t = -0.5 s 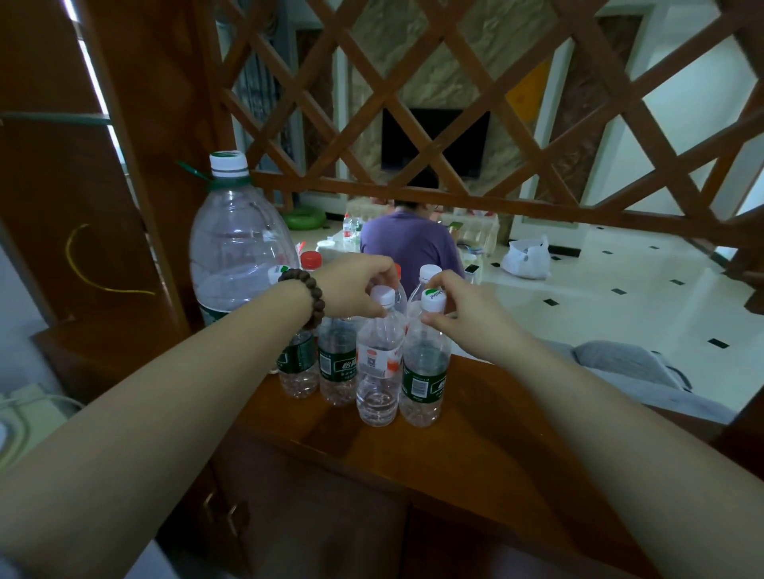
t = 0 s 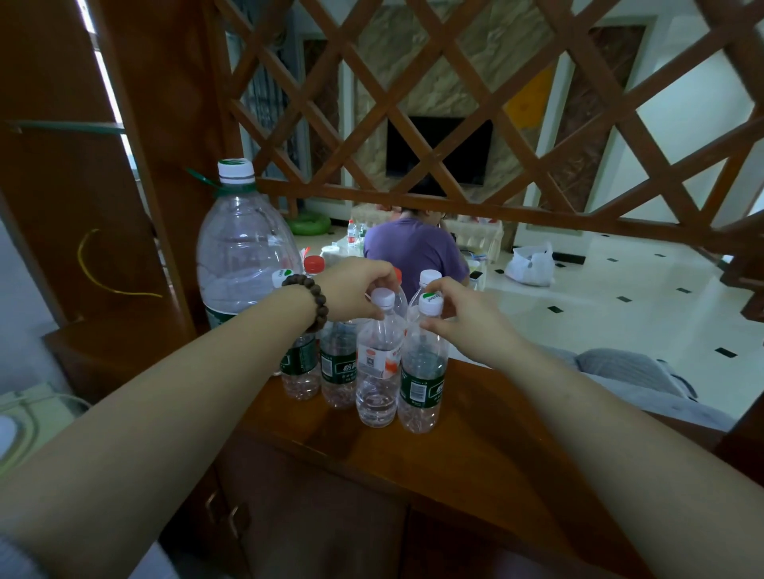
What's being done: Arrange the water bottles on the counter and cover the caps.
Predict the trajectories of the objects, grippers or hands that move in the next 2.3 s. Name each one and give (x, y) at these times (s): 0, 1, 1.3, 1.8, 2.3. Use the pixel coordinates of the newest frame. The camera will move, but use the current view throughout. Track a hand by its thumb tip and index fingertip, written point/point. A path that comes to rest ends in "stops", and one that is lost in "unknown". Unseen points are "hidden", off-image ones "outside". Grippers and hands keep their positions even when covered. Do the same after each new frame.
small green-label water bottle: (298, 349) (298, 349) (298, 349) (302, 330) (292, 334)
left hand: (383, 318)/(393, 291) (314, 318)/(294, 292) (358, 383)/(269, 353) (362, 374)/(285, 339) (355, 381)/(275, 339)
right hand: (418, 320)/(423, 292) (427, 354)/(460, 301) (395, 402)/(447, 343) (383, 396)/(430, 335) (408, 398)/(461, 332)

